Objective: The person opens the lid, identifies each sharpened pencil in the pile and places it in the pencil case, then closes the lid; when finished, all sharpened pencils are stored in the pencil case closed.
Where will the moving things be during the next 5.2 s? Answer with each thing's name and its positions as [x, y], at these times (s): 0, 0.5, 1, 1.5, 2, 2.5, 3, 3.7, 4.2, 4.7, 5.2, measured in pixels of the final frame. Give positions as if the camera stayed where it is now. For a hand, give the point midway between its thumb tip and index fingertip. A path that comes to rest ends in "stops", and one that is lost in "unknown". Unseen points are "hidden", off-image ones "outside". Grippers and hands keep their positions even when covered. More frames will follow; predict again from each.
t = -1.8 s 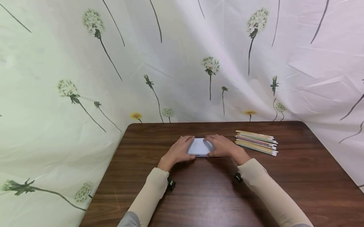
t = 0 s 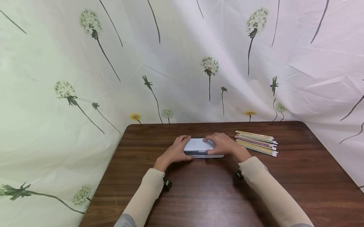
teal pencil: [257, 150] [257, 150] [257, 150] [257, 150] [257, 150] [257, 150] [257, 150] [254, 152] [253, 152] [252, 151] [239, 143]
left hand: [185, 146] [177, 145] stops
right hand: [197, 146] [201, 133] [212, 125] [212, 126] [228, 122] [253, 130] [259, 147] [259, 154] [254, 155] [254, 153] [242, 144]

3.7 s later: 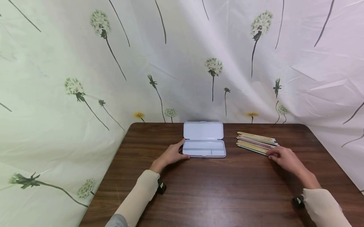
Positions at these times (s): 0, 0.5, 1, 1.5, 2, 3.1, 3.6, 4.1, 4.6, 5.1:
teal pencil: [255, 151] [254, 151] [254, 151] [240, 142] [218, 135] [202, 144] [202, 147] stops
right hand: [260, 155] [256, 156] [256, 154] [244, 145] [223, 136] [204, 142] [204, 147] [205, 145] [223, 135] [247, 137]

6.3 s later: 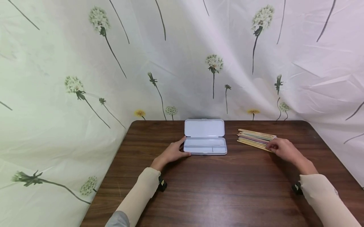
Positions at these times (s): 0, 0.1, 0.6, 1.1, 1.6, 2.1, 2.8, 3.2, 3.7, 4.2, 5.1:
yellow pencil: [255, 144] [255, 144] [256, 145] [256, 145] [256, 144] [245, 136] [220, 130] [208, 132] [205, 140] [204, 144] [205, 145]
right hand: [261, 148] [261, 148] [261, 148] [260, 149] [260, 147] [251, 139] [222, 131] [212, 132] [207, 139] [206, 144] [209, 141]

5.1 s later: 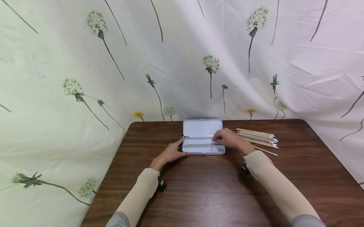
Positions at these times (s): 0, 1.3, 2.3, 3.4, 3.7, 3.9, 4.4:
orange-yellow pencil: hidden [254, 141] [254, 141] [254, 139] [248, 135] [240, 133] [215, 129]
right hand: [207, 141] [253, 134] [256, 142] [257, 142] [250, 137] [241, 134] [217, 129]

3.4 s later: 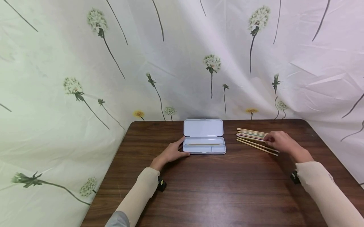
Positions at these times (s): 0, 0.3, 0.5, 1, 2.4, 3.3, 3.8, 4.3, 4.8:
orange-yellow pencil: [254, 139] [249, 135] [240, 132] [216, 129] [202, 144] stops
right hand: [257, 141] [251, 137] [242, 134] [218, 129] [203, 141] [240, 130] [258, 136] [260, 141] [262, 143]

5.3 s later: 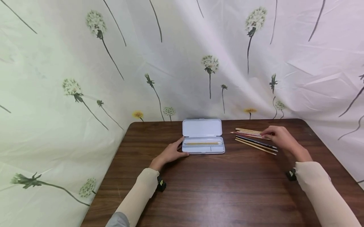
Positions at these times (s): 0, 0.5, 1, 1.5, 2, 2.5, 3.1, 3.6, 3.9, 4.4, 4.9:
red pencil: [250, 134] [220, 127] [206, 131] [203, 140] stops
right hand: [254, 135] [227, 127] [212, 129] [206, 138] [206, 140] [214, 132] [247, 125] [263, 132] [265, 136] stops

